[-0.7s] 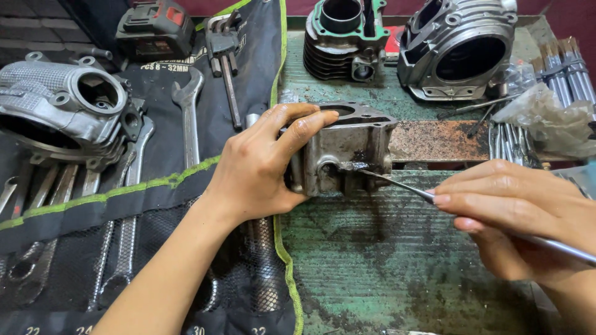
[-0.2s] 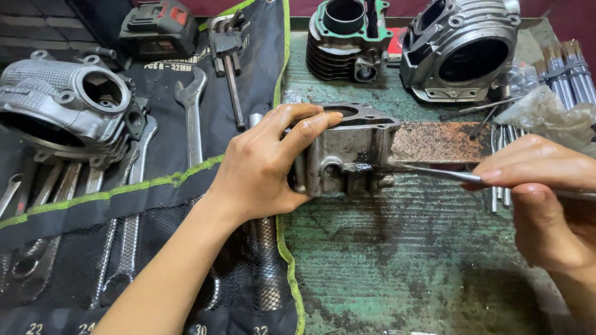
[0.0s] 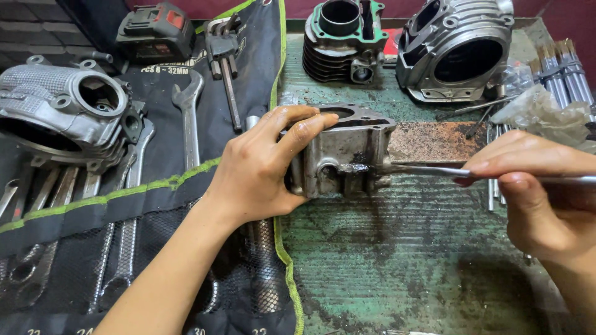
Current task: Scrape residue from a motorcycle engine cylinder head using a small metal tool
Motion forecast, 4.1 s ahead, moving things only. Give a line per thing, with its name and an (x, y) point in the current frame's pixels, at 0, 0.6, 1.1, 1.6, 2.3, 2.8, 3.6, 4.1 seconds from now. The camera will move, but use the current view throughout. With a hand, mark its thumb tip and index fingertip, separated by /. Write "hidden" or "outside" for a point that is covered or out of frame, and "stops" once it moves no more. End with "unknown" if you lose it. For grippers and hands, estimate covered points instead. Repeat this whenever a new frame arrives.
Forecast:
thin silver-handled brush tool: (494, 175) (491, 180) (496, 165) (503, 158) (502, 154) (495, 173) (486, 181) (494, 162)
right hand: (509, 177)/(482, 173) (509, 178)/(474, 177) (520, 162)/(491, 160) (538, 159)/(506, 155) (532, 155)/(500, 150) (526, 174)/(487, 173) (513, 183)/(477, 178) (529, 166)/(486, 164)

